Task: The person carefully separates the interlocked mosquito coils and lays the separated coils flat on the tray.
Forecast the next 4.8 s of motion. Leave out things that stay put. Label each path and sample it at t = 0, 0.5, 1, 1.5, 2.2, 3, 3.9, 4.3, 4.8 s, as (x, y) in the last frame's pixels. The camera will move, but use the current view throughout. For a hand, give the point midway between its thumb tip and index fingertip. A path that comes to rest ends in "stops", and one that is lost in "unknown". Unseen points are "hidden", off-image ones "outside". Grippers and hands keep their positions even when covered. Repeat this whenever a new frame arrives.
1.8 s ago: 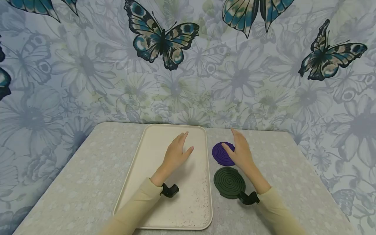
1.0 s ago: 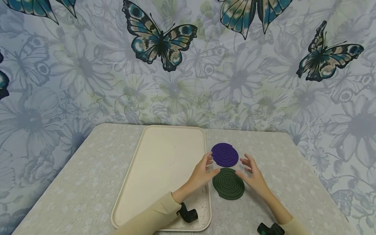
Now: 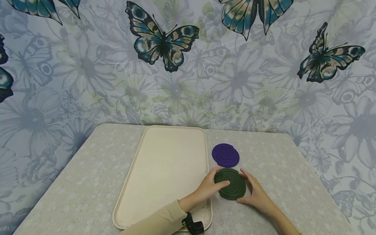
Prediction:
green spiral mosquito coil: (230, 184) (229, 176) (217, 152) (200, 135) (200, 133) (198, 135) (197, 139) (201, 137) (193, 137)
green spiral mosquito coil: (230, 184) (229, 176) (217, 152) (200, 135) (201, 132) (200, 134) (203, 132) (211, 128) (206, 131)
left hand: (221, 174) (211, 166) (199, 146) (180, 130) (191, 138) (191, 137) (183, 140) (183, 133) (180, 133)
right hand: (233, 184) (235, 175) (225, 152) (208, 132) (205, 129) (204, 128) (213, 130) (218, 128) (210, 133)

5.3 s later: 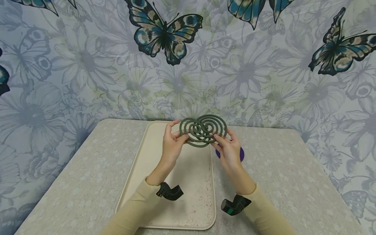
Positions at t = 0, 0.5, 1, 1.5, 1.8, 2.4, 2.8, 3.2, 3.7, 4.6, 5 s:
green spiral mosquito coil: (195, 132) (192, 130) (191, 128) (191, 128) (190, 129) (191, 125) (189, 124) (185, 124) (182, 121) (168, 130) (166, 135)
left hand: (178, 127) (180, 127) (178, 124) (177, 123) (176, 123) (177, 124) (176, 122) (169, 120) (164, 119) (155, 129) (152, 134)
right hand: (214, 130) (213, 130) (213, 129) (216, 126) (218, 124) (219, 123) (217, 125) (218, 124) (220, 123) (220, 124) (216, 127)

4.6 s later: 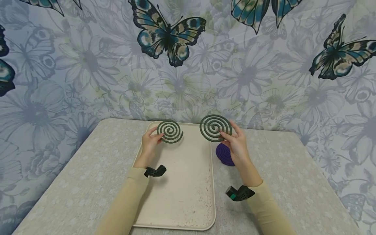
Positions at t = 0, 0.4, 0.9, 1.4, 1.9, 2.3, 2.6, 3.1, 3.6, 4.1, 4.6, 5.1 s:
green spiral mosquito coil: (170, 131) (167, 136) stops
green spiral mosquito coil: (216, 128) (209, 130) (194, 134) (191, 138) (192, 141) stops
purple spiral mosquito coil: (224, 154) (224, 154) (224, 154) (224, 154) (224, 154) (224, 154) (224, 154) (224, 154) (233, 155) (226, 146) (205, 134) (210, 134)
purple spiral mosquito coil: (224, 154) (224, 154) (224, 154) (224, 154) (224, 154) (224, 154) (224, 154) (224, 154) (233, 155) (226, 146) (205, 134) (210, 134)
left hand: (157, 130) (154, 134) (149, 133) (149, 132) (154, 132) (177, 134) (198, 139) (218, 145) (214, 143) (206, 139) (186, 125) (193, 133)
right hand: (221, 126) (217, 128) (202, 132) (197, 135) (199, 135) (215, 136) (228, 139) (233, 144) (234, 145) (229, 137) (212, 128) (213, 128)

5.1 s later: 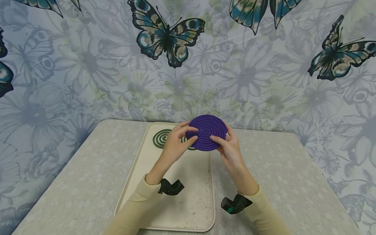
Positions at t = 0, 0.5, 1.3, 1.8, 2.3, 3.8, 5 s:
purple spiral mosquito coil: (207, 133) (206, 129) (208, 128) (194, 127) (198, 130) (194, 127) (192, 128)
left hand: (192, 134) (200, 134) (199, 133) (180, 122) stops
right hand: (212, 129) (210, 126) (212, 126) (218, 124) (221, 123) (214, 126) (215, 126)

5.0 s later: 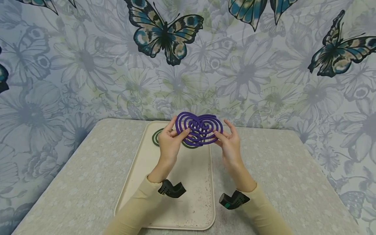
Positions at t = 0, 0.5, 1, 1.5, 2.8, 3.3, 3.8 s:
purple spiral mosquito coil: (207, 129) (210, 128) (212, 132) (208, 125) (210, 125) (211, 126) (217, 130)
right hand: (215, 125) (218, 122) (220, 121) (212, 125) (215, 122) (217, 122) (222, 122)

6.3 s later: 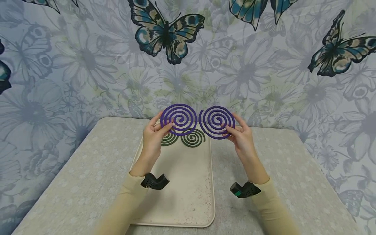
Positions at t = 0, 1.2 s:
purple spiral mosquito coil: (179, 119) (160, 157)
purple spiral mosquito coil: (217, 122) (197, 152)
left hand: (162, 117) (148, 152)
right hand: (224, 120) (202, 147)

